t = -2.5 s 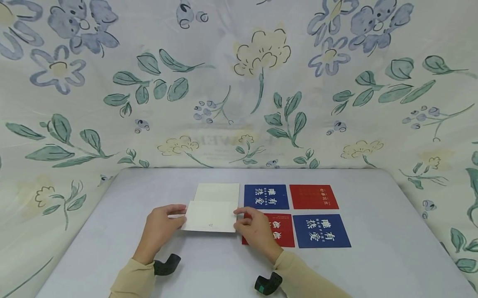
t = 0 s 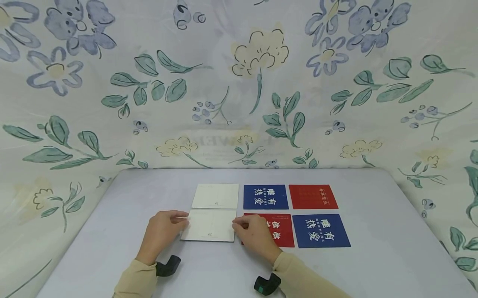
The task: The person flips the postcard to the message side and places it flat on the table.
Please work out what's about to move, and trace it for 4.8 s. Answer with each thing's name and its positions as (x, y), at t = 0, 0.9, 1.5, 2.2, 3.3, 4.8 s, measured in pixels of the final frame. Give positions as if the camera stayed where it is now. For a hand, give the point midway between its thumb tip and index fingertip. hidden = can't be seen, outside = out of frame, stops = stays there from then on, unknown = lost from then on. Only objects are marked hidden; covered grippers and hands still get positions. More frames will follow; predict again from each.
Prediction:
left hand: (177, 218) (175, 217) (177, 215) (185, 213) (206, 202) (235, 189)
right hand: (221, 222) (221, 219) (222, 216) (233, 206) (258, 192) (266, 191)

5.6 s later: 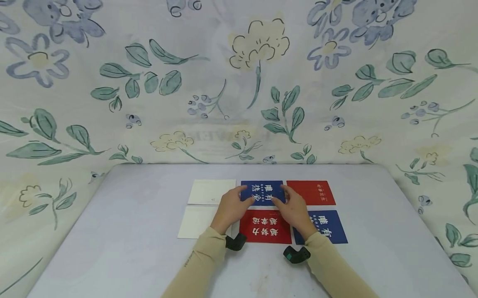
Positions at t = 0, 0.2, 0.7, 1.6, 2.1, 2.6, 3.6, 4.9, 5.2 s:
blue postcard with white back: (263, 193) (263, 193) (263, 193) (261, 191) (262, 189) (263, 188) (263, 185) stops
left hand: (238, 191) (238, 193) (238, 192) (236, 190) (237, 189) (237, 188) (235, 184) stops

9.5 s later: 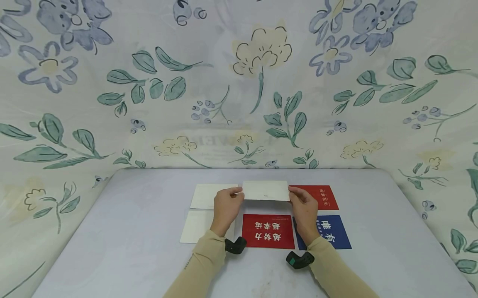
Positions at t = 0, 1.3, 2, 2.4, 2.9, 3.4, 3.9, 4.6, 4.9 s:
right hand: (277, 188) (276, 192) (273, 194) (272, 196) (270, 197) stops

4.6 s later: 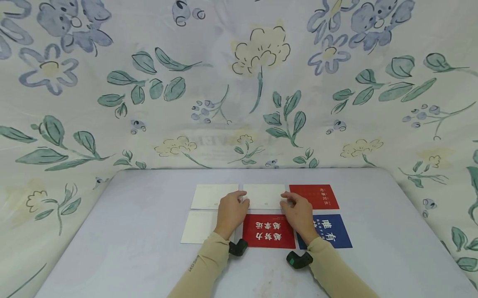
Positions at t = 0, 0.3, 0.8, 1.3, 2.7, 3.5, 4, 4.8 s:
left hand: (235, 194) (236, 194) (237, 195) (237, 201) (236, 224) (239, 227) (238, 228) (236, 223)
right hand: (268, 197) (268, 197) (266, 198) (270, 204) (275, 225) (275, 226) (278, 225) (279, 224)

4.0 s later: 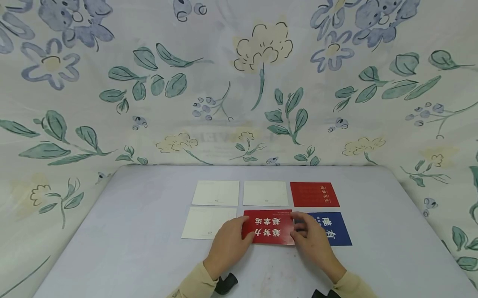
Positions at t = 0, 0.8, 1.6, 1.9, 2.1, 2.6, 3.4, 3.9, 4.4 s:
red postcard with large white lettering and white back: (268, 227) (267, 223) (269, 216) (268, 215) (268, 215) (269, 213) (269, 211) stops
left hand: (238, 225) (236, 219) (237, 213) (237, 213) (237, 212) (236, 210) (236, 210) stops

